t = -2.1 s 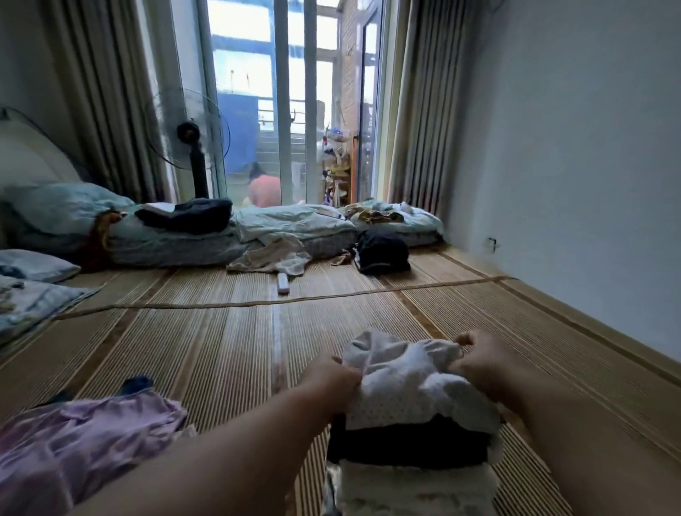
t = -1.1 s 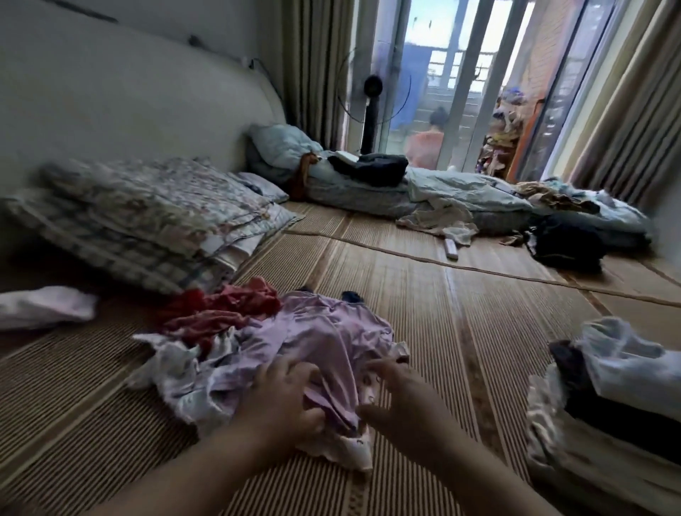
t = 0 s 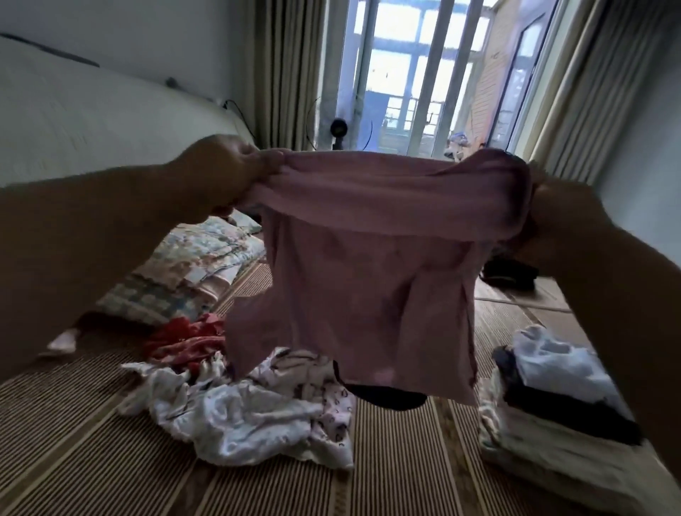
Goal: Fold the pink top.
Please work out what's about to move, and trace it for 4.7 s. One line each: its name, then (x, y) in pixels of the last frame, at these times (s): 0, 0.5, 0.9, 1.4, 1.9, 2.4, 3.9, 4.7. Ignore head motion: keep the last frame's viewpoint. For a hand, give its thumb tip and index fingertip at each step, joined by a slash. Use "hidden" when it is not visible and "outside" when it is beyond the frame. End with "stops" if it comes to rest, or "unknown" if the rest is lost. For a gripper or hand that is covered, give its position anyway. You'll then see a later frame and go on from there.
pink polo top with navy collar: (372, 277) (392, 354) (417, 338) outside outside outside (401, 513) outside
left hand: (292, 155)/(267, 178) (317, 201)/(321, 205) (317, 284)/(310, 301) outside (303, 421)/(270, 433) (263, 405)/(265, 404) (339, 424)/(338, 424) outside
right hand: (492, 176)/(488, 182) (551, 263)/(562, 241) (560, 373)/(554, 338) outside (493, 470)/(504, 493) (515, 464)/(516, 459) (469, 472)/(463, 464) outside/(464, 482)

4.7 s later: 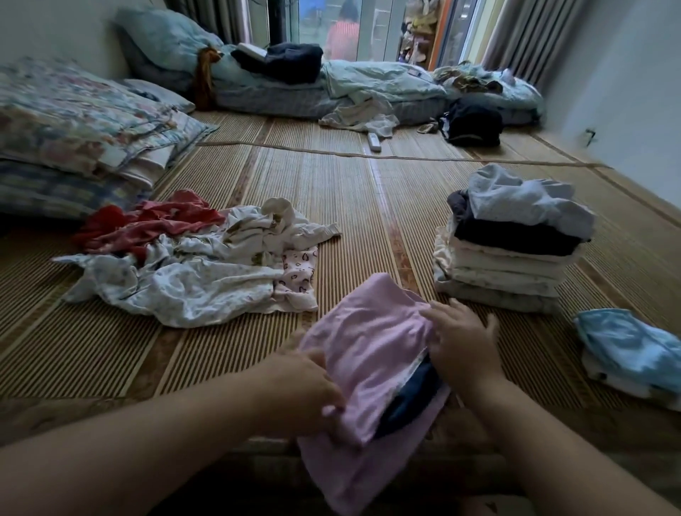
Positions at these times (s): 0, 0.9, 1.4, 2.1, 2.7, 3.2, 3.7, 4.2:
pink polo top with navy collar: (370, 378) (388, 392) (399, 346) (382, 339) (394, 323) (609, 127) (538, 196) (562, 186)
left hand: (340, 417)/(336, 407) (323, 393)/(334, 384) (343, 308)/(336, 331) (329, 325)/(324, 338) (349, 307)/(349, 317) (499, 141)/(505, 143) (481, 198)/(477, 200) (502, 195)/(475, 175)
right hand: (438, 328)/(415, 305) (407, 446)/(387, 414) (433, 301)/(420, 334) (378, 327)/(373, 315) (395, 325)/(402, 316) (586, 130)/(579, 147) (534, 206)/(531, 209) (545, 194)/(554, 194)

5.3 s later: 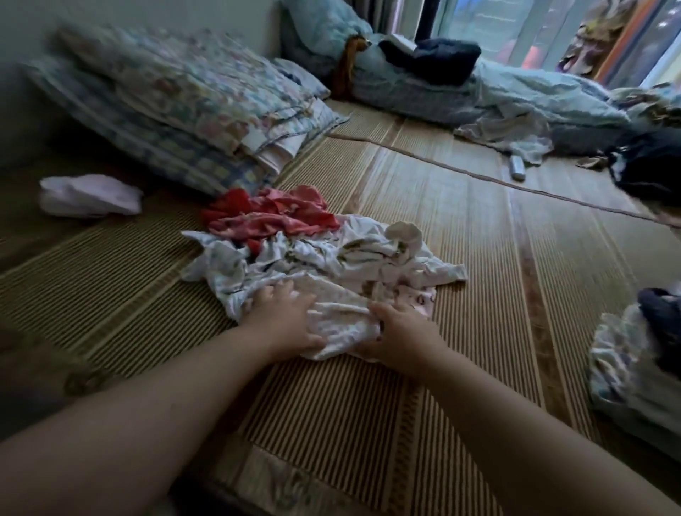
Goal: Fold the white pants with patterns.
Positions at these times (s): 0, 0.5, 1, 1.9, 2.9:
white floral top with purple bow: (287, 293) (291, 305) (422, 304) outside outside
left hand: (326, 340)/(314, 293) (333, 345)/(331, 314) (344, 188)/(345, 222) outside outside
right hand: (354, 343)/(367, 304) (378, 301)/(369, 302) (555, 156)/(535, 189) (339, 407)/(362, 381) outside

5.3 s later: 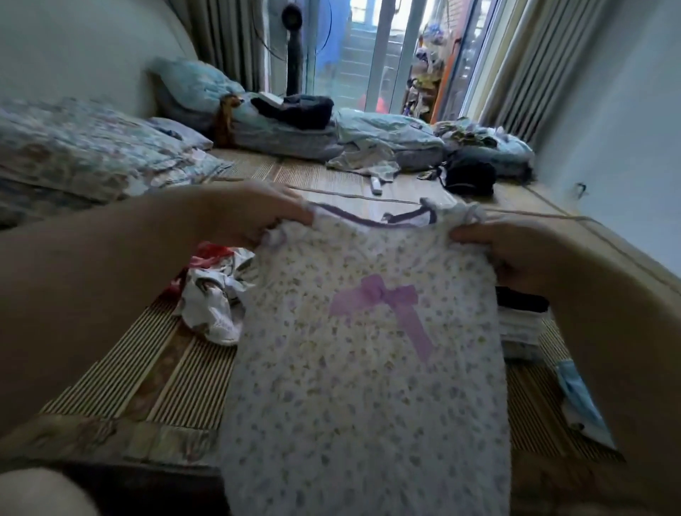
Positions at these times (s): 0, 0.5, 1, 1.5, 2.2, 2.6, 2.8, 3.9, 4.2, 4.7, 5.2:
white floral top with purple bow: (367, 367) (336, 333) (339, 367) (331, 368) (331, 391) (341, 401) (357, 390) (348, 382) (355, 358) (345, 357) (455, 317)
left hand: (311, 219)/(312, 224) (300, 220)/(306, 224) (285, 409)/(281, 405) (278, 382)/(265, 367) (240, 405)/(285, 394) (276, 450)/(292, 439) (326, 383)/(312, 418) (303, 370)/(297, 384) (332, 318)/(314, 332) (333, 342)/(332, 332) (430, 280)/(434, 276)
right hand: (441, 238)/(434, 238) (395, 248)/(395, 251) (430, 398)/(399, 397) (347, 362)/(358, 352) outside/(310, 450) (367, 466)/(348, 466) (404, 410)/(390, 419) (397, 384)/(406, 399) (383, 319)/(399, 313) (373, 352)/(381, 360) (498, 307)/(496, 291)

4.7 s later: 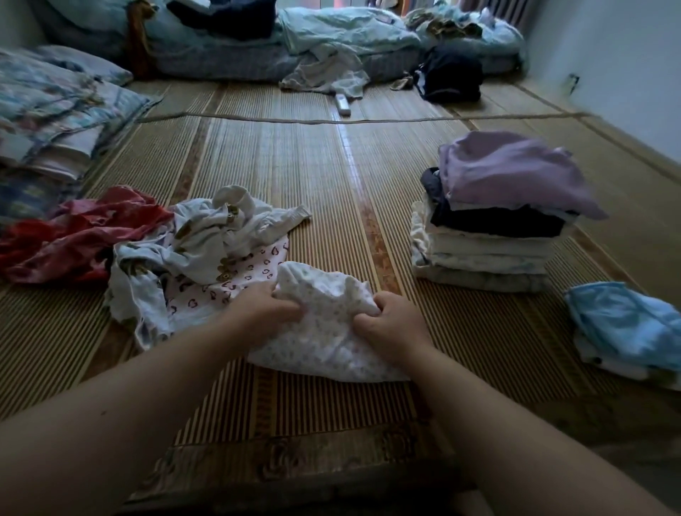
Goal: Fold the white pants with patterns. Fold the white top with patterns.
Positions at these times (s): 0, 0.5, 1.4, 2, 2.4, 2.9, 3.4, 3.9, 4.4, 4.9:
white floral top with purple bow: (325, 325) (489, 258) (509, 174) (474, 150) stops
white teddy bear print top: (176, 255) (176, 255) (176, 255) (176, 255) (176, 255) (195, 242) (179, 163) (284, 303) (345, 304) (311, 312)
left hand: (305, 312)/(304, 300) (418, 221)/(422, 214) (465, 161)/(439, 140) (387, 150)/(354, 132) (213, 247)/(192, 214) (144, 240)/(147, 243) (30, 73)/(63, 109) (244, 268)/(259, 266) (73, 136)/(108, 134) (80, 139)/(81, 166)
right hand: (356, 315)/(367, 323) (512, 246)/(504, 223) (510, 166)/(506, 157) (449, 104)/(466, 88) (237, 200)/(236, 169) (214, 186)/(223, 199) outside (378, 88)/(365, 104) (432, 138)/(438, 141) (455, 166)/(449, 169)

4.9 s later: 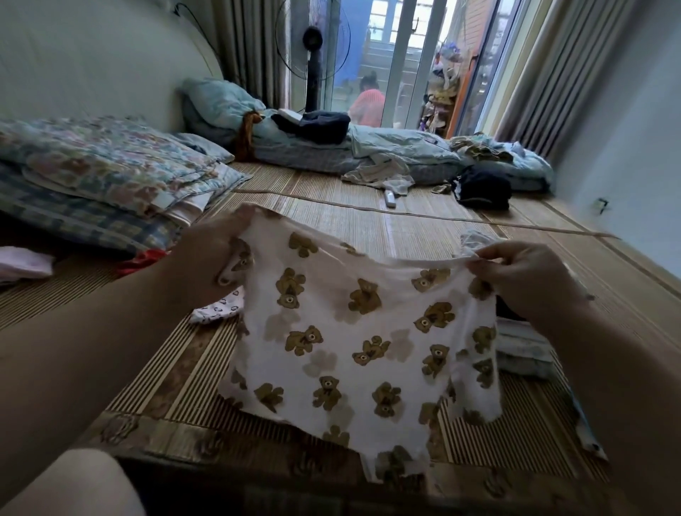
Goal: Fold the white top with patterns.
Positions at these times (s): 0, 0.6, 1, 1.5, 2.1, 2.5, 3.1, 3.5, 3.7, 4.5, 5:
white teddy bear print top: (356, 340) (365, 389) (392, 372) (350, 375) (323, 376) (322, 374) (323, 375) (326, 384) (328, 381) (357, 338) (348, 367)
left hand: (261, 214)/(264, 228) (363, 306)/(378, 253) (321, 285)/(311, 281) unknown
right hand: (465, 258)/(462, 260) (386, 317)/(370, 301) (485, 288)/(461, 287) unknown

